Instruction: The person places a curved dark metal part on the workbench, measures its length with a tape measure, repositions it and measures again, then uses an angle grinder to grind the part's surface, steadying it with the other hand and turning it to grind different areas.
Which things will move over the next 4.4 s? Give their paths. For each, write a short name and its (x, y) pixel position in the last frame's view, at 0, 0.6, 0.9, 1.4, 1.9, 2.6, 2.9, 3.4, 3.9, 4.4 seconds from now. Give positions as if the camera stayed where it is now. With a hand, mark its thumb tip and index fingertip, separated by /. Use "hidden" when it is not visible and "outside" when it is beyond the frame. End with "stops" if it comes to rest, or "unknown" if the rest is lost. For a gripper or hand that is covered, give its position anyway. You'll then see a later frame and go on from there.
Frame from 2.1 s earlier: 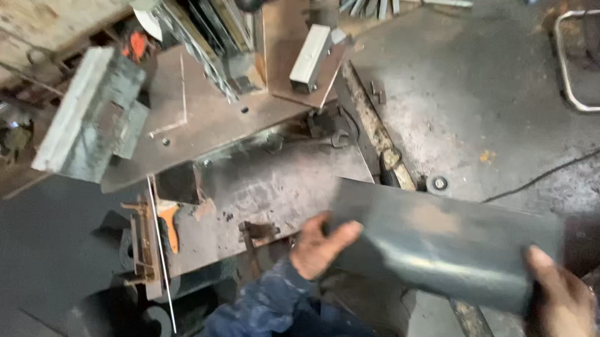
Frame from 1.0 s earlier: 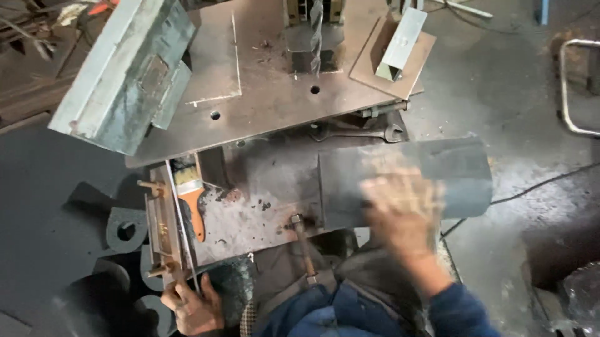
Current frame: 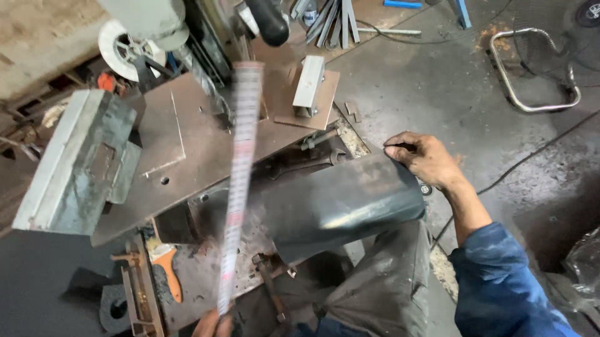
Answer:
curved dark metal part: (342, 204) (341, 200) (342, 203) (345, 203) (356, 201) (356, 201) (354, 203) (344, 198) stops
white measuring tape strip: (237, 192) (354, 164) (355, 172) (340, 171) (335, 176) (328, 180) (326, 184) (271, 167) (306, 190) (296, 181)
left hand: (231, 310)/(228, 306) (257, 229)/(257, 223) (263, 216)/(262, 213) (256, 207)/(255, 201) (249, 207)/(248, 202) (252, 209)/(255, 205) (255, 213)/(258, 211) (254, 251)/(243, 232) (243, 211)/(240, 200) (249, 209)/(251, 203)
right hand: (391, 148)/(389, 143) (439, 150)/(433, 150) (419, 151)/(411, 154) (418, 149)/(417, 154) (435, 149)/(432, 149) (427, 152)/(425, 156) (431, 156)/(428, 159) (394, 224)/(387, 208) (380, 162)/(377, 158) (423, 161)/(430, 160)

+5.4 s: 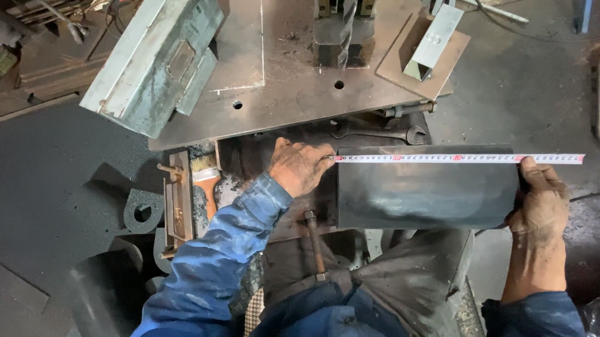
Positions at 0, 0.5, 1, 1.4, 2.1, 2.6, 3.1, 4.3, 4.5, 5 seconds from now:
curved dark metal part: (427, 188) (423, 186) (400, 195) (397, 191) (401, 191) (405, 193) (399, 190) (394, 189) (408, 191) (424, 197)
white measuring tape strip: (457, 158) (451, 154) (447, 161) (445, 162) (431, 162) (427, 163) (429, 162) (440, 162) (471, 160) (457, 163)
left hand: (332, 163)/(331, 160) (329, 162)/(330, 162) (330, 163)/(327, 157) (324, 159)/(320, 153) (305, 158)/(303, 150) (297, 158)/(296, 150) (299, 157)/(298, 152) (319, 155)/(322, 147) (335, 151)/(335, 146) (334, 158)/(335, 157)
right hand: (528, 161)/(523, 162) (521, 154)/(514, 154) (523, 170)/(513, 167) (525, 171)/(511, 173) (525, 173)/(511, 172) (529, 174)/(514, 172) (519, 174)/(509, 173) (514, 177)/(504, 175) (521, 177)/(515, 178) (521, 182)/(517, 186)

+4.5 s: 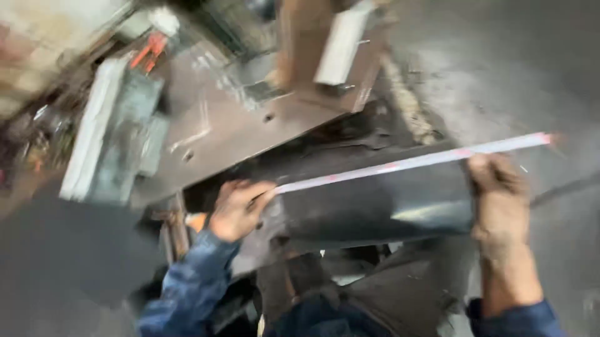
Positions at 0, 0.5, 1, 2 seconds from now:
curved dark metal part: (377, 201) (397, 201) (397, 199) (365, 217)
white measuring tape strip: (408, 164) (397, 170) (393, 173) (388, 178)
left hand: (274, 195)/(275, 189) (279, 199)/(282, 197) (279, 203)/(280, 202) (278, 205)/(278, 196)
right hand: (477, 163)/(474, 164) (485, 165)/(482, 171) (476, 164)/(473, 164) (468, 167)/(460, 169)

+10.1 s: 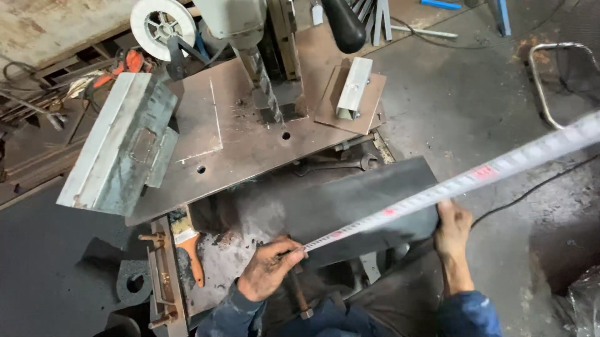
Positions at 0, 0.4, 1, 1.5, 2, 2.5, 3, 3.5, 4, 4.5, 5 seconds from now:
curved dark metal part: (361, 213) (376, 205) (376, 205) (376, 205) (373, 208) (386, 211) stops
white measuring tape strip: (436, 193) (316, 132) (364, 141) (386, 170) (384, 164) (390, 162) (389, 164) (394, 170) stops
left hand: (298, 258)/(303, 260) (250, 252)/(256, 246) (255, 240)/(256, 236) (287, 225)/(282, 219) (286, 224)/(283, 217) (292, 218)/(291, 218) (292, 219)/(290, 216) (293, 224)/(291, 219) (293, 223)/(290, 219) stops
right hand: (447, 204)/(440, 216) (293, 247)/(305, 214) (443, 225)/(466, 208) (437, 205)/(450, 194) (434, 198)/(458, 182) (418, 234)/(478, 205) (418, 239)/(467, 222) (420, 241)/(426, 242) (423, 241)/(429, 236) (420, 243)/(422, 237) (418, 244)/(425, 239)

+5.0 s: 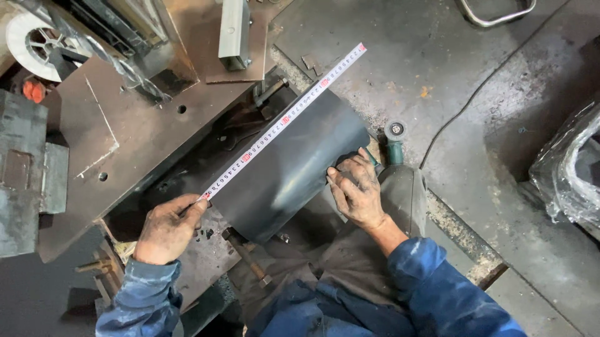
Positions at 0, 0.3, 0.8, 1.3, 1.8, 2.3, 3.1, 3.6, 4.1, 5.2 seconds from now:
curved dark metal part: (289, 167) (287, 164) (287, 162) (303, 159) (305, 159) (291, 174) (285, 179) (289, 178) (301, 167) (306, 167)
white measuring tape strip: (285, 121) (287, 118) (283, 117) (278, 121) (277, 124) (281, 134) (285, 136) (287, 135) (291, 126) (284, 137)
left hand: (202, 205)/(204, 205) (204, 200)/(205, 198) (203, 205)/(206, 201) (207, 212)/(209, 207) (205, 214)/(206, 208) (206, 216)/(206, 212) (200, 223)/(203, 220) (203, 220)/(205, 219) (202, 212)/(205, 210) (202, 217)/(208, 213)
right hand: (331, 181)/(329, 173) (333, 179)/(335, 173) (360, 142)/(366, 138) (321, 78)/(325, 79) (325, 80)/(327, 80) (328, 91)/(321, 95) (334, 94)/(331, 95) (336, 95)/(332, 97) (340, 95)/(337, 95) (337, 100)/(335, 98)

